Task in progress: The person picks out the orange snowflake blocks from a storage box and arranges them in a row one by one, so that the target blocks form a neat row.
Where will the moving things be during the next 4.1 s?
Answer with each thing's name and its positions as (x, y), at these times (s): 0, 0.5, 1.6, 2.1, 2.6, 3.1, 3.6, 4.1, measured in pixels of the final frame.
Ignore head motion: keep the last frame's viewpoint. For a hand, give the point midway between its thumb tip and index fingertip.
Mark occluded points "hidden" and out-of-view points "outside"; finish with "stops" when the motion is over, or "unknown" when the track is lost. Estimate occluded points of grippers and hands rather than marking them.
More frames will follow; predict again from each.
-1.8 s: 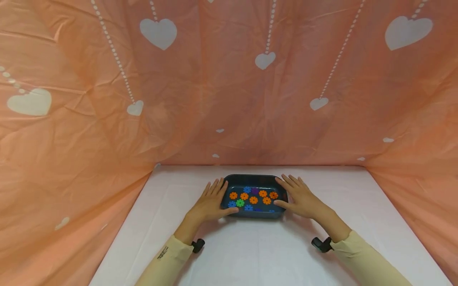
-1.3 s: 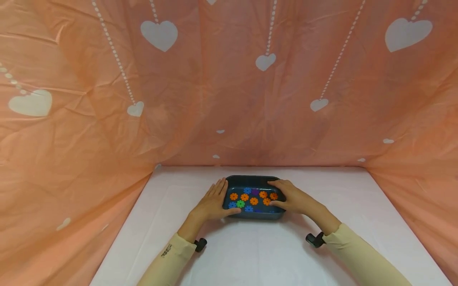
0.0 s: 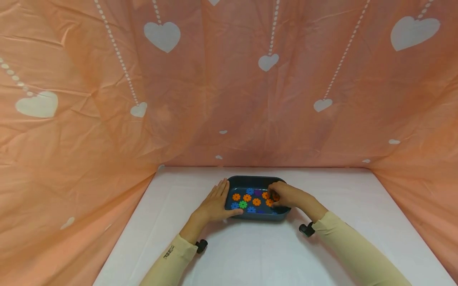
orange snowflake block: (269, 203) (269, 203) (268, 202) (269, 197) (280, 189) (294, 191) (302, 196) (302, 201)
right hand: (267, 202) (266, 204) (266, 203) (266, 199) (277, 192) (292, 193) (299, 198) (300, 203)

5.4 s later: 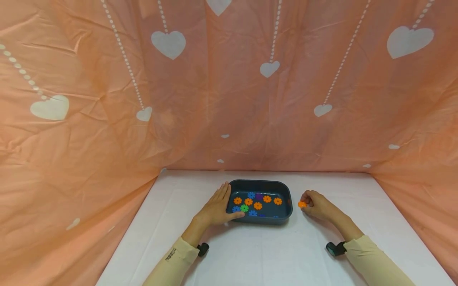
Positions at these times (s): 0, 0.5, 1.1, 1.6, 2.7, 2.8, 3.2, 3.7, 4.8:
right hand: (301, 207) (299, 200) (284, 193) (277, 198) (275, 202) (275, 202) (276, 203) (276, 203) (274, 195)

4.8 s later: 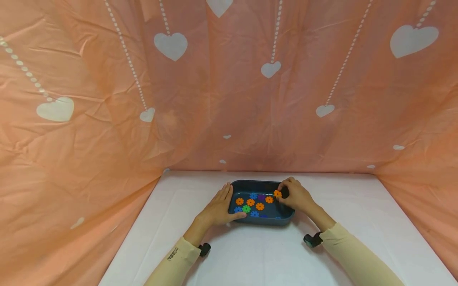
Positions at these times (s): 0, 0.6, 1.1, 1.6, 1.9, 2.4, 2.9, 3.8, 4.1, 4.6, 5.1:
orange snowflake block: (278, 194) (289, 186) (301, 188) (311, 197) (313, 203) (315, 208) (314, 208) (314, 207) (312, 208) hidden hidden
right hand: (276, 196) (287, 188) (299, 191) (308, 200) (311, 206) (314, 209) (313, 210) (312, 208) (309, 202) (294, 195) (279, 195)

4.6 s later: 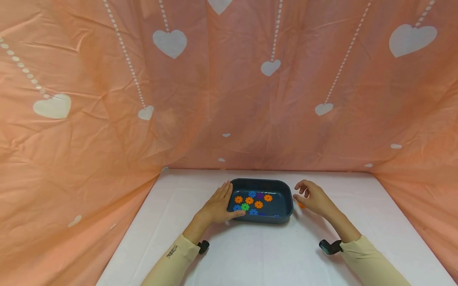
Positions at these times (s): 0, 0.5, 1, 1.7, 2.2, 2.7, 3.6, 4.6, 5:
right hand: (292, 194) (278, 194) (269, 196) (266, 197) (266, 198) (265, 199) (266, 203) (266, 204) (264, 200)

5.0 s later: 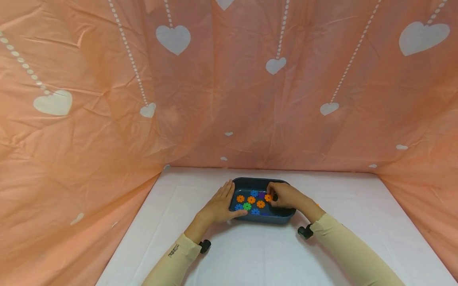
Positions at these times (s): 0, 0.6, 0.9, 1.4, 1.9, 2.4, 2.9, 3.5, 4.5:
orange snowflake block: (268, 198) (271, 192) (275, 191) (287, 189) (302, 190) (317, 197) (325, 204) stops
right hand: (267, 200) (269, 195) (274, 194) (285, 192) (300, 194) (314, 199) (323, 207) stops

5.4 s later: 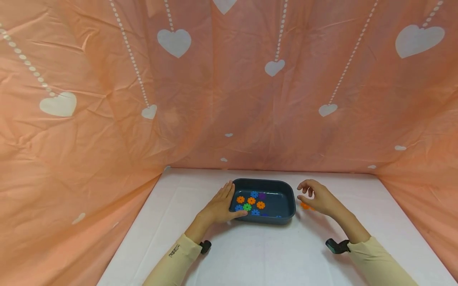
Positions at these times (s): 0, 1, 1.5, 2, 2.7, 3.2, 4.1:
right hand: (296, 195) (265, 200) (259, 203) (258, 205) (258, 206) (260, 206) (260, 198)

